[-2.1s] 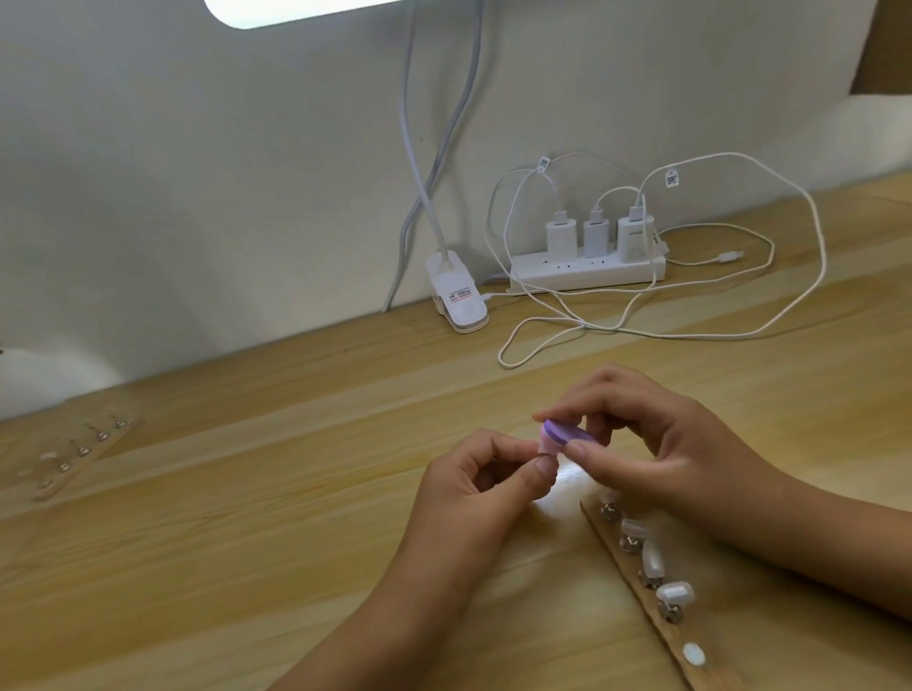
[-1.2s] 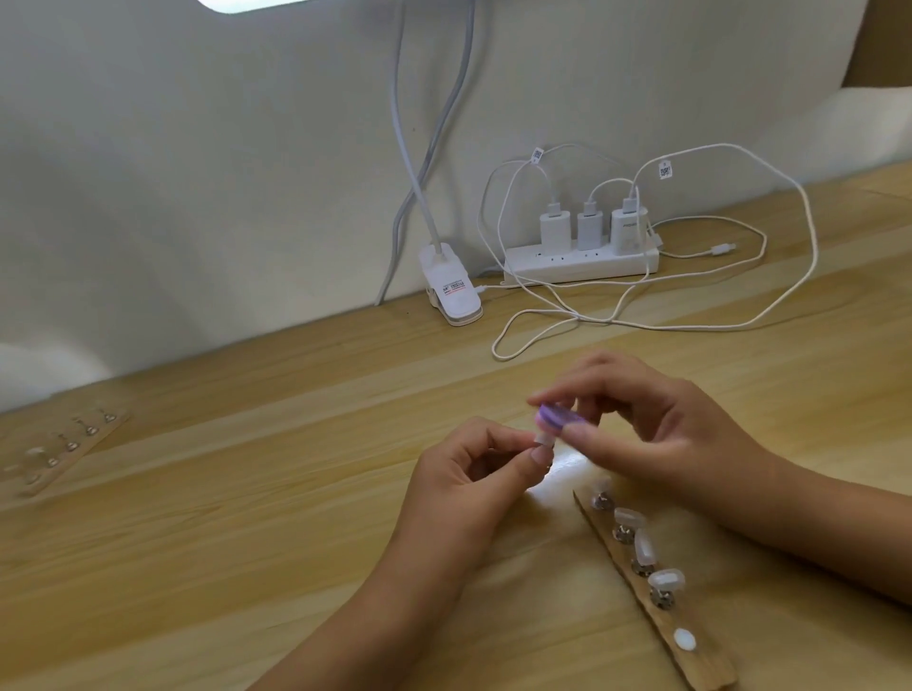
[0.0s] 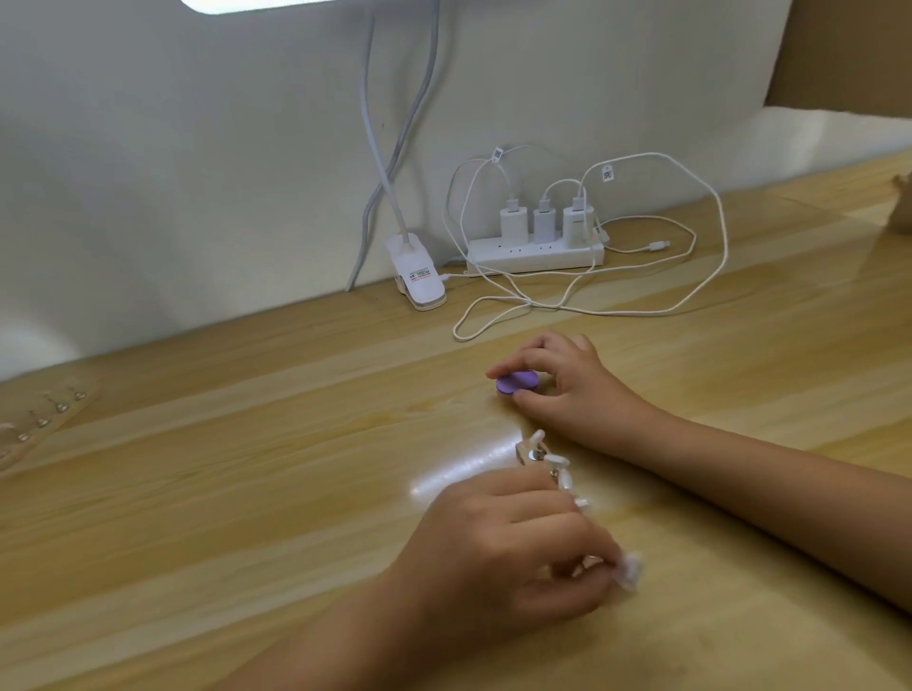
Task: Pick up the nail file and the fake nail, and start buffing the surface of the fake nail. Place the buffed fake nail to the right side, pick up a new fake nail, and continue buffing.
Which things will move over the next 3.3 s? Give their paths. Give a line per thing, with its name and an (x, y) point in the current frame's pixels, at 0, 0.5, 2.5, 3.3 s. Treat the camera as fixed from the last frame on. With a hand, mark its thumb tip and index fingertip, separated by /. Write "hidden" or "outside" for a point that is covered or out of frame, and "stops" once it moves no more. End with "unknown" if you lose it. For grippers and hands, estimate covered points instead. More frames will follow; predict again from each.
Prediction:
large fake nail on metal stand: (627, 571) (594, 544) hidden hidden
left hand: (620, 530)/(599, 536) (553, 508)/(526, 523) unknown
right hand: (507, 388)/(485, 372) (517, 374)/(498, 317) unknown

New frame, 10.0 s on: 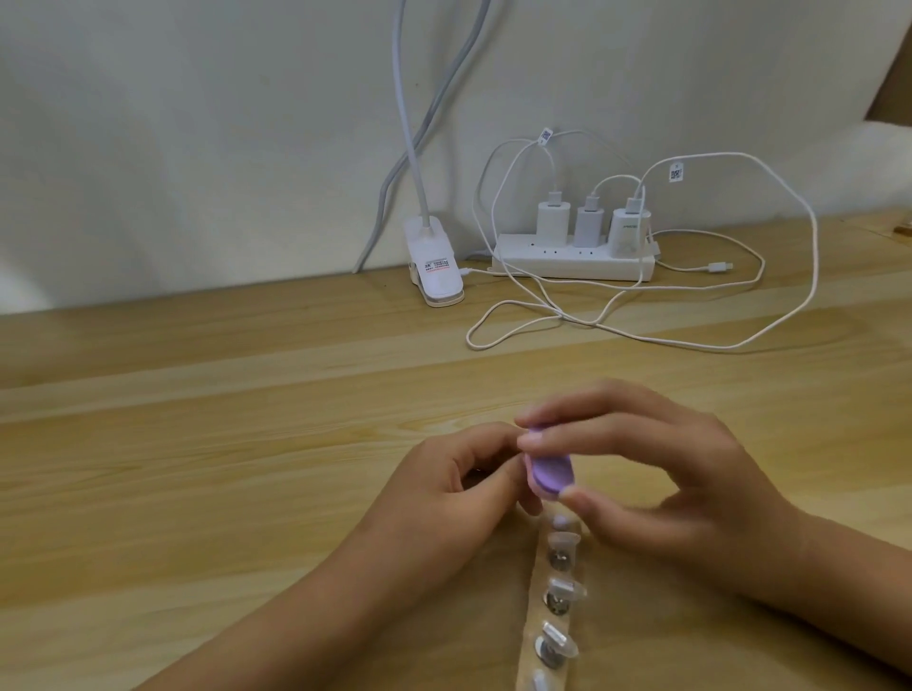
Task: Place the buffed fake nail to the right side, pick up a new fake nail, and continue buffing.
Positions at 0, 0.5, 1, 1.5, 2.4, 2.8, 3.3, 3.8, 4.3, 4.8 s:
purple and pink nail buffer: (550, 469) (565, 443) (553, 429) (563, 425) (565, 447) (563, 437) (569, 438) (556, 432) (566, 427) (560, 432)
right hand: (557, 467)/(527, 425) (572, 435)/(552, 402) (565, 433)/(545, 406) (565, 435)/(541, 403) (565, 449)/(544, 414) (564, 447)/(543, 418) (571, 435)/(544, 419) (563, 433)/(543, 423) (568, 435)/(544, 419) (568, 437)/(548, 429)

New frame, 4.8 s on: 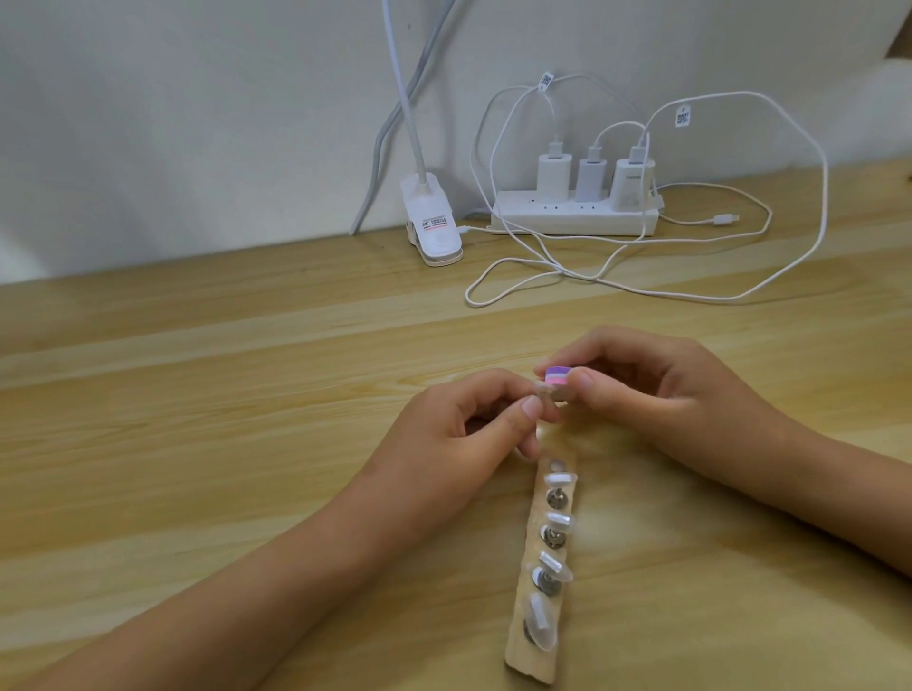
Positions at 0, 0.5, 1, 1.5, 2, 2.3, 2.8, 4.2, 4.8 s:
purple and pink nail buffer: (559, 378) (576, 356) (569, 372) (563, 378) (570, 377) (558, 383) (565, 382) (565, 378) (567, 374)
left hand: (538, 403)/(559, 421) (540, 396)/(561, 415) (538, 400)/(558, 418) (552, 412)/(571, 427) (554, 413)/(569, 426) (554, 414)/(572, 425) (553, 411)/(574, 422) (543, 401)/(562, 417) (540, 400)/(562, 413)
right hand: (566, 382)/(546, 375) (584, 363)/(555, 349) (573, 371)/(554, 366) (574, 373)/(549, 371) (571, 373)/(547, 371) (569, 380)/(545, 375) (566, 376)/(539, 368) (570, 374)/(550, 379) (582, 371)/(551, 370)

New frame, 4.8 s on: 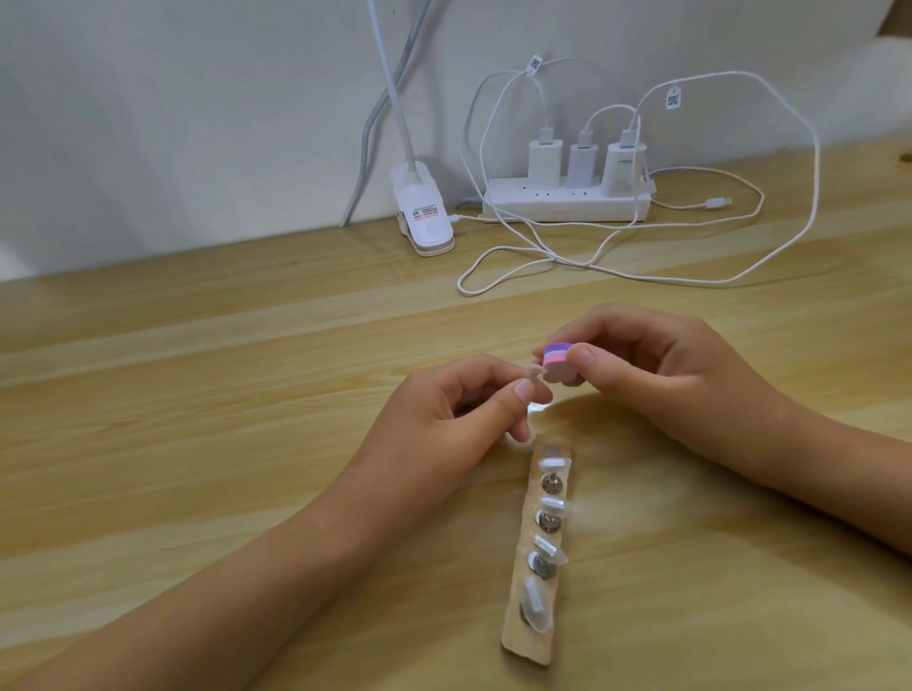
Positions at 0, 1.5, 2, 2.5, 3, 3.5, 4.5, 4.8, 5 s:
small fake nail on metal stand: (536, 373) (545, 375) (549, 389) (548, 382) (544, 378) stops
left hand: (532, 386)/(555, 399) (547, 390)/(545, 379) (551, 402)/(533, 402) (547, 396)/(530, 401) (547, 394)/(531, 399) (542, 390)/(526, 393) stops
right hand: (574, 355)/(543, 356) (580, 350)/(551, 345) (568, 356)/(546, 365) (563, 360)/(547, 356) (569, 366)/(540, 353) (566, 367)/(545, 358) (556, 370)/(549, 362) (563, 373)/(548, 363) (568, 373)/(548, 364)

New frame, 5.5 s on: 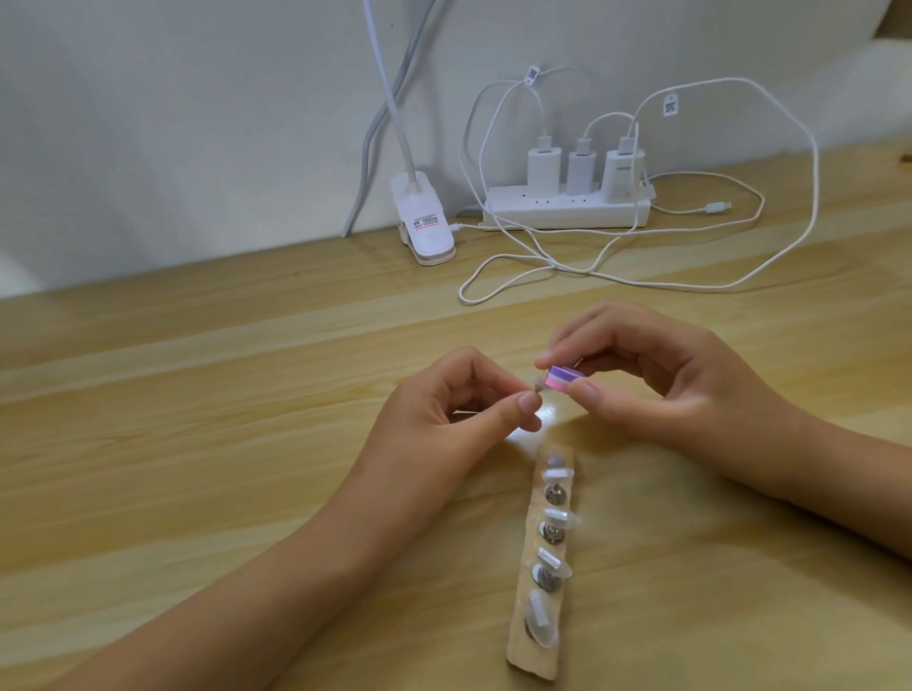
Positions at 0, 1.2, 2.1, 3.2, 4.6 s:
left hand: (544, 397)/(528, 404) (535, 400)/(528, 412) (536, 386)/(534, 389) (540, 401)/(536, 402) (519, 388)/(529, 402)
right hand: (569, 385)/(549, 369) (558, 392)/(555, 378) (570, 388)/(542, 328) (559, 391)/(538, 333) (570, 399)/(561, 371)

